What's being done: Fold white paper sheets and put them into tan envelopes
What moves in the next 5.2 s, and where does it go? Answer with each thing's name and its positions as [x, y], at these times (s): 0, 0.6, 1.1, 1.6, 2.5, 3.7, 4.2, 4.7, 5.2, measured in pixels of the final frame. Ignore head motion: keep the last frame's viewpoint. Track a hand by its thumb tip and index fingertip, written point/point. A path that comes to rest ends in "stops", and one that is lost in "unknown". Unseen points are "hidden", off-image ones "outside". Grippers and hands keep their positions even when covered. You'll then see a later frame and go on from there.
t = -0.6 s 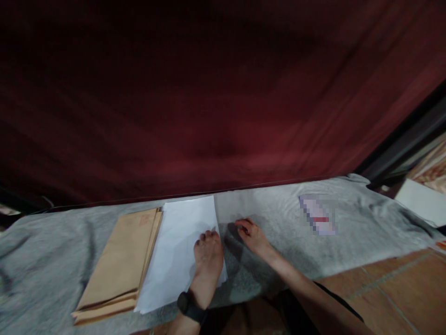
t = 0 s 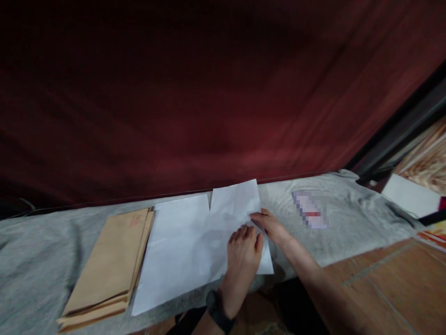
white paper sheet: [235, 223] [252, 227] stops
left hand: [255, 235]/[255, 235] [250, 240]/[246, 221] [255, 237]/[250, 221] [250, 234]/[248, 220] [249, 214]/[247, 204] [257, 247]/[255, 228] [254, 246]/[251, 228] [251, 243]/[249, 227] [251, 267]/[249, 237]
right hand: [250, 217]/[250, 216] [266, 217]/[260, 210] [266, 219]/[264, 205] [255, 226]/[251, 213] [253, 226]/[251, 213] [258, 228]/[253, 215] [270, 223]/[265, 212] [260, 241]/[253, 226] [287, 238]/[272, 225]

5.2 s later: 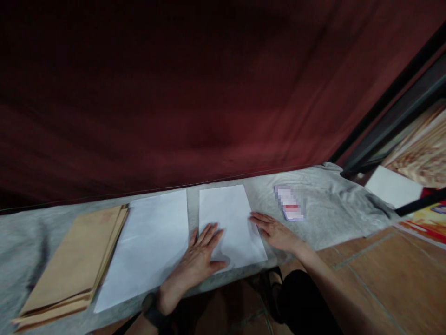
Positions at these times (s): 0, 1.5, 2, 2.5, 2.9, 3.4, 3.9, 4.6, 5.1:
white paper sheet: [227, 224] [230, 233] [229, 226] [227, 212] [230, 231] [227, 217] stops
left hand: [223, 262]/[223, 232] [211, 277]/[224, 248] [210, 244]/[217, 242] [211, 227]/[212, 230] [213, 260]/[218, 252] [211, 228]/[208, 239] [205, 222]/[204, 229] [204, 219]/[201, 221] [204, 218]/[201, 220]
right hand: [263, 233]/[248, 220] [259, 248]/[249, 236] unknown

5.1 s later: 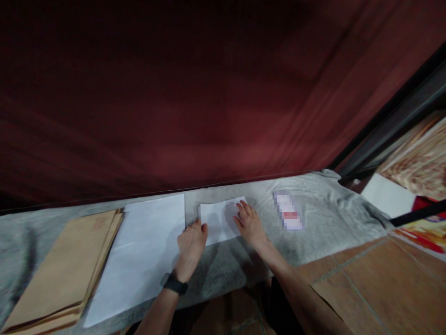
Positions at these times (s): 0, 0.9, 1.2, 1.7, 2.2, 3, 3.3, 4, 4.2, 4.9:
left hand: [203, 225]/[199, 226] [229, 228]/[222, 214] [226, 228]/[218, 214] [222, 229]/[214, 214] [221, 236]/[214, 219] [224, 231]/[225, 214] [225, 229]/[225, 214] [220, 230]/[216, 214] [234, 242]/[233, 223] [223, 244]/[221, 225]
right hand: [236, 217]/[237, 206] [226, 228]/[222, 214] [230, 224]/[228, 211] [249, 218]/[251, 208] [253, 229]/[251, 224] [231, 228]/[225, 217] [231, 227]/[227, 215] [245, 222]/[247, 209] [245, 221]/[247, 208] [239, 241]/[241, 222]

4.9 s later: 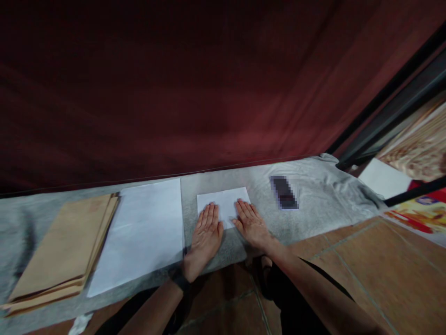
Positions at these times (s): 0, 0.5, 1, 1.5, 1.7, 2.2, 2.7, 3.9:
left hand: [219, 225]/[217, 207] [212, 226]/[211, 208] [223, 231]/[221, 213] [223, 214]/[221, 201] [226, 209]/[224, 197] [219, 208]/[219, 195] [216, 207]/[214, 194] [214, 223]/[212, 207]
right hand: [234, 221]/[236, 204] [245, 218]/[247, 202] [230, 226]/[229, 210] [240, 222]/[239, 206] [240, 222]/[239, 207] [224, 208]/[222, 196] [224, 207]/[223, 195] [239, 207]/[240, 194]

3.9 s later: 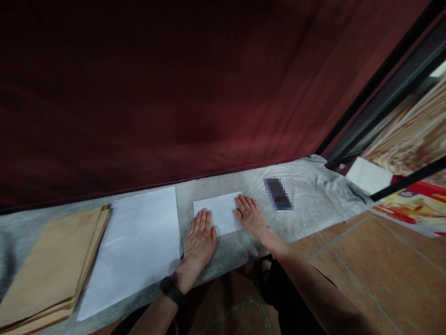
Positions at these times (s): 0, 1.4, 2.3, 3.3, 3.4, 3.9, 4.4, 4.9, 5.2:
left hand: [212, 229]/[209, 213] [223, 231]/[223, 216] [225, 228]/[224, 213] [218, 220]/[217, 205] [220, 219]/[220, 204] [213, 213]/[212, 199] [214, 213]/[209, 201] [222, 220]/[218, 206] [224, 225]/[223, 210]
right hand: [236, 211]/[236, 199] [234, 216]/[234, 203] [229, 221]/[227, 208] [234, 210]/[235, 198] [229, 211]/[227, 199] [222, 211]/[221, 199] [230, 209]/[231, 197] [229, 209]/[230, 196] [224, 216]/[222, 204]

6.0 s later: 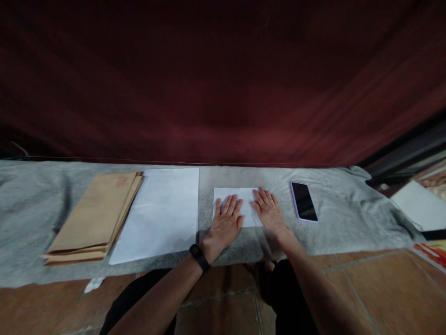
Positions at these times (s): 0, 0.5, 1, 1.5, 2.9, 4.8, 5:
white paper sheet: [239, 207] [239, 207] [239, 207] [239, 207] [239, 207] [238, 191] [239, 196]
left hand: [242, 217]/[242, 202] [239, 217]/[239, 201] [233, 214]/[232, 200] [237, 209]/[239, 195] [240, 209]/[239, 195] [233, 199]/[233, 199] [225, 198]/[220, 192]
right hand: [254, 204]/[254, 192] [248, 210]/[247, 197] [251, 209]/[252, 195] [244, 212]/[244, 198] [255, 207]/[254, 195] [256, 198]/[253, 197] [259, 202]/[257, 200]

